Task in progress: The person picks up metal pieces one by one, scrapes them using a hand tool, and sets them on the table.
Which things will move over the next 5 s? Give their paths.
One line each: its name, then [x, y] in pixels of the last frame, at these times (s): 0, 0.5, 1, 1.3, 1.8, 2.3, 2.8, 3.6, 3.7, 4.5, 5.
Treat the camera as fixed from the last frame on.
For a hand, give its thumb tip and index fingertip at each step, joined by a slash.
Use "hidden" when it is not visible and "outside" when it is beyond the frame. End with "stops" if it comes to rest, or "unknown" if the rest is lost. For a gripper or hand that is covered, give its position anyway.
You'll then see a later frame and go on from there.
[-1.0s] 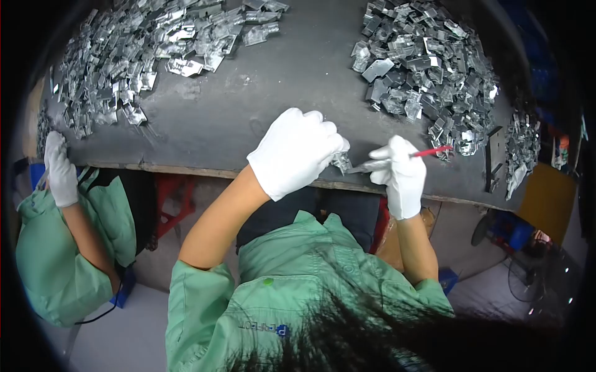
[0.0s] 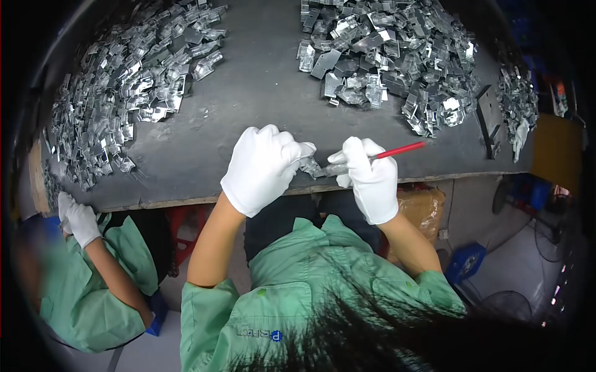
red-handled scraping tool: [371, 158] [375, 162] [370, 169] [345, 175] [418, 143] [415, 144] [384, 155] [408, 176] [404, 181] [358, 205] [376, 188]
small shiny metal piece: [310, 166] [309, 166] [310, 165] [310, 164] [173, 123] stops
small shiny metal piece: hidden hidden hidden hidden hidden [290, 97] [297, 109] [313, 165] [313, 171] [319, 166] [320, 167]
small shiny metal piece: hidden hidden hidden hidden hidden [317, 110] [310, 138] hidden hidden hidden hidden
left hand: [299, 158]/[308, 151] [299, 158]/[308, 151] [295, 159]/[310, 151] [294, 160]/[308, 151] [272, 108]/[269, 83] [285, 101]/[279, 102] [279, 115]/[286, 98] [307, 150]/[314, 141] [306, 159]/[310, 148] stops
right hand: [338, 149]/[338, 157] [345, 158]/[347, 160] [330, 173]/[331, 168] [319, 165]/[313, 156] [415, 122]/[397, 125] [411, 124]/[393, 131] [353, 140]/[343, 144] [383, 152]/[369, 161] [376, 161]/[363, 170] [329, 178]/[340, 192] [341, 174]/[345, 178]

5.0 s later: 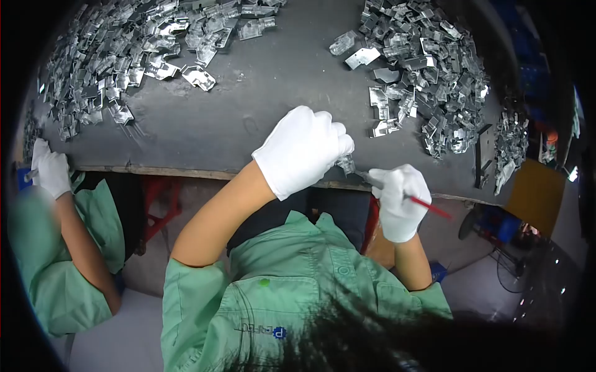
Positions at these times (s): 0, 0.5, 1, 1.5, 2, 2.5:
red-handled scraping tool: [402, 194] [408, 181] [407, 171] [348, 230] [405, 170] [417, 172]
right hand: [372, 176]/[375, 179] [399, 158]/[383, 171] [398, 150]/[381, 161] [336, 193]/[352, 199] [383, 154]/[375, 160] [390, 161]/[391, 154]

